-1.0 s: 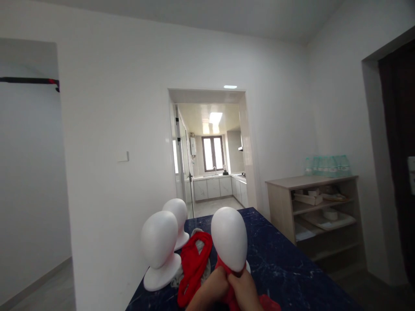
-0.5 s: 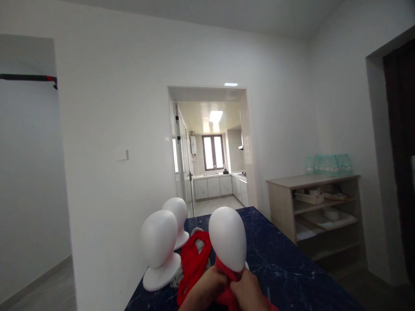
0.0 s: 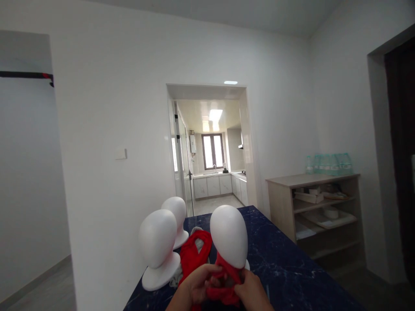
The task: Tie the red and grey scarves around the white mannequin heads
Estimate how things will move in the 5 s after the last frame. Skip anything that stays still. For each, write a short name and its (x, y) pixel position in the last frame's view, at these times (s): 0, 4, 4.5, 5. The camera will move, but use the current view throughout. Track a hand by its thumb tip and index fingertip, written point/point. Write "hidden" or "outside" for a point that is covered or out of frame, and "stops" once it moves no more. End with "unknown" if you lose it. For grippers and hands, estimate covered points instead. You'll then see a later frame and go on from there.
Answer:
white mannequin head: (230, 239) hidden hidden (247, 203)
red scarf: (227, 282) hidden hidden (254, 219)
left hand: (222, 269)/(221, 269) (249, 290)/(243, 264) stops

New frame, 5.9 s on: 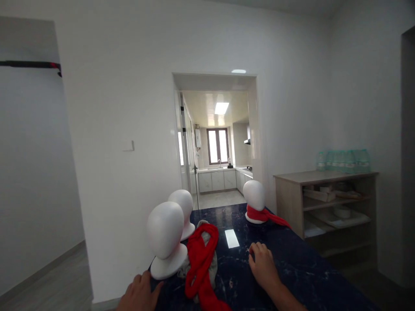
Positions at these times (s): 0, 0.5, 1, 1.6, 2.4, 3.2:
white mannequin head: (166, 237) (166, 235) (189, 226) (235, 238) stops
red scarf: (201, 263) (201, 263) (201, 263) (201, 263) (201, 265) (209, 262)
left hand: (161, 282)/(156, 280) (172, 249)/(159, 245) (200, 245)/(188, 236) (239, 261)/(225, 245) (189, 278)/(190, 275) (225, 224)/(225, 239)
right hand: (253, 255)/(249, 256) (258, 255)/(254, 253) (260, 250)/(258, 246) (263, 248)/(261, 245) (265, 249)/(263, 246) outside/(196, 278)

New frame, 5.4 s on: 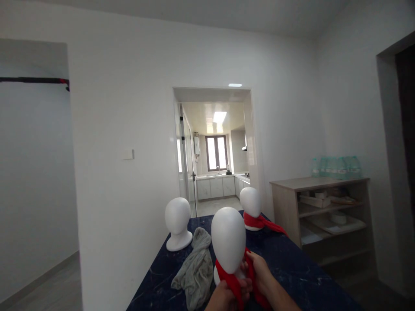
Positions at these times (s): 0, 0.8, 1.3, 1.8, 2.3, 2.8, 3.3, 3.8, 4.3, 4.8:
red scarf: (233, 283) (236, 276) (234, 274) (235, 282) (234, 284) (242, 285) (251, 281) (268, 284) (247, 280) (249, 272)
left hand: (245, 293)/(242, 286) (246, 275)/(243, 269) (246, 281)/(246, 274) (234, 274)/(233, 275) (230, 271)/(241, 269) (229, 267)/(237, 272) (227, 266)/(237, 272) (227, 272)/(231, 276) (225, 304)/(221, 254) (232, 301)/(222, 251)

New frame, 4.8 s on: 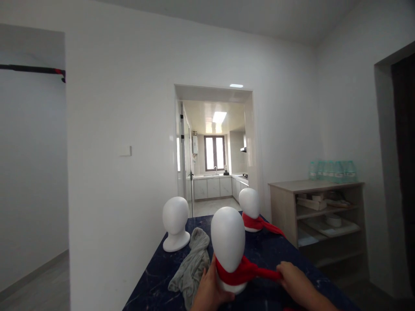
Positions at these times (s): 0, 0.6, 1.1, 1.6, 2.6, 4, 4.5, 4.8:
white mannequin head: (228, 244) (229, 244) (229, 244) (233, 243) (289, 194) (262, 222) stops
red scarf: (248, 273) (275, 254) (274, 274) (269, 273) (325, 233) (272, 241) stops
left hand: (230, 303)/(221, 252) (230, 303)/(220, 252) (230, 302)/(221, 254) (228, 304)/(222, 254) (230, 295)/(232, 270) (216, 276)/(221, 263) (190, 281)/(197, 272) unknown
right hand: (284, 278)/(278, 281) (305, 242)/(301, 242) (322, 258)/(313, 249) (227, 276)/(231, 251) (285, 214)/(293, 204) (291, 269)/(289, 256) (246, 301)/(241, 297) (244, 277)/(240, 280)

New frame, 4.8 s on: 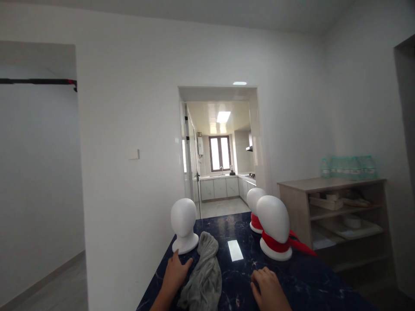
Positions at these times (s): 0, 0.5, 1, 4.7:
white mannequin head: (184, 223) (185, 221) (179, 222) (233, 255)
grey scarf: (204, 275) (204, 275) (204, 275) outside
right hand: (257, 283)/(253, 285) (258, 283)/(254, 283) (260, 279)/(256, 281) (323, 291)/(310, 287)

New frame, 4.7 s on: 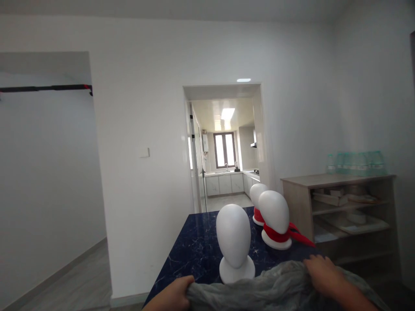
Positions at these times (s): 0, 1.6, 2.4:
grey scarf: (263, 290) (292, 286) (267, 204)
left hand: (186, 307)/(195, 298) (223, 280)/(224, 290) (212, 181)/(220, 181)

